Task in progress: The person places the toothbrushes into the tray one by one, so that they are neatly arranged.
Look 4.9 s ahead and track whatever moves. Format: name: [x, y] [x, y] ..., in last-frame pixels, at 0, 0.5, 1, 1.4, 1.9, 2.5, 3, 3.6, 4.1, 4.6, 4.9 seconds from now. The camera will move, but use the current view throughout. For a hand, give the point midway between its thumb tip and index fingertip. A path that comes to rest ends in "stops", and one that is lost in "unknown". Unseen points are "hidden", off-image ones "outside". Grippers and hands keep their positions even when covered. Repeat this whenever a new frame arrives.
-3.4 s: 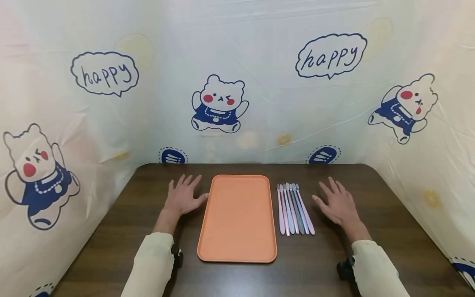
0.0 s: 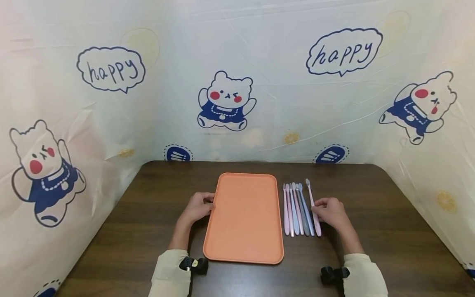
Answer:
pink toothbrush: [314, 208] [308, 204] [301, 204] [295, 203] [290, 204] [281, 204] [278, 204] [268, 204] [258, 203] [245, 205] [238, 206]
right hand: [307, 209] [302, 204] [295, 204] [289, 203] [283, 204] [275, 204] [271, 204] [262, 203] [251, 203] [239, 205] [230, 205]

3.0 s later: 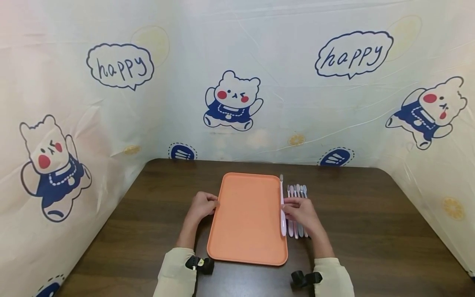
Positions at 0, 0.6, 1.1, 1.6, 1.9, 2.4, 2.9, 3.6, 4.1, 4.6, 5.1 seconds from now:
pink toothbrush: [283, 205] [273, 205] [262, 204] [250, 206] [243, 206] [231, 208] [226, 209] stops
right hand: [276, 205] [267, 204] [256, 204] [243, 205] [235, 205] [223, 208] [219, 208] [220, 209] [229, 207] [244, 205] [251, 207]

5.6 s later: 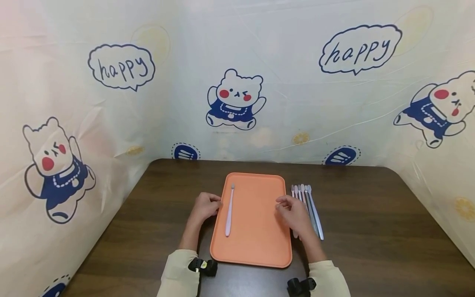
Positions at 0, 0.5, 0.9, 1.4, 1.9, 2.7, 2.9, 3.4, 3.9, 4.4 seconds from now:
light blue toothbrush: [315, 212] [315, 212] [315, 212] [315, 212] [315, 212] [318, 213] [319, 213] [319, 212] [315, 204] [306, 202]
right hand: [271, 204] [289, 201] [305, 201] [311, 207] [312, 212] [312, 217] [312, 217] [314, 215] [310, 209] [301, 206]

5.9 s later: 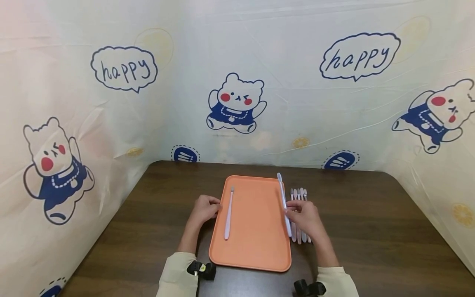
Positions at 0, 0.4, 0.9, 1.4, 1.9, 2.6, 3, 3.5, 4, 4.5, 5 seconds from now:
light blue toothbrush: [284, 205] [281, 206] [274, 208] [266, 210] [259, 210] [249, 211] [244, 210] [240, 212] stops
right hand: [279, 210] [276, 211] [269, 213] [261, 214] [253, 214] [242, 214] [236, 213] [232, 214] [230, 217] [232, 215] [235, 213]

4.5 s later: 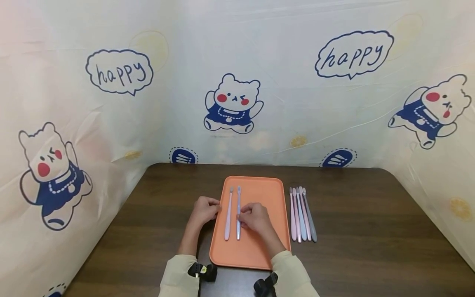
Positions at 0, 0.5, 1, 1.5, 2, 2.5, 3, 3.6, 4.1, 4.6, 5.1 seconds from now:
right hand: [231, 215] [235, 213] [238, 213] [246, 214] [248, 214] [252, 214] [261, 210] [275, 206] [287, 204] [294, 205] [301, 207]

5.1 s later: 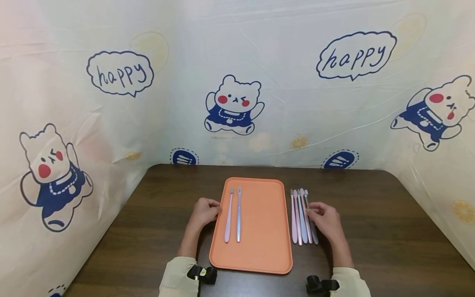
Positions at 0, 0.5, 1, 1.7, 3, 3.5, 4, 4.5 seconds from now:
right hand: [301, 209] [306, 211] [306, 215] [309, 218] [310, 218] [308, 213] [304, 210] [301, 209]

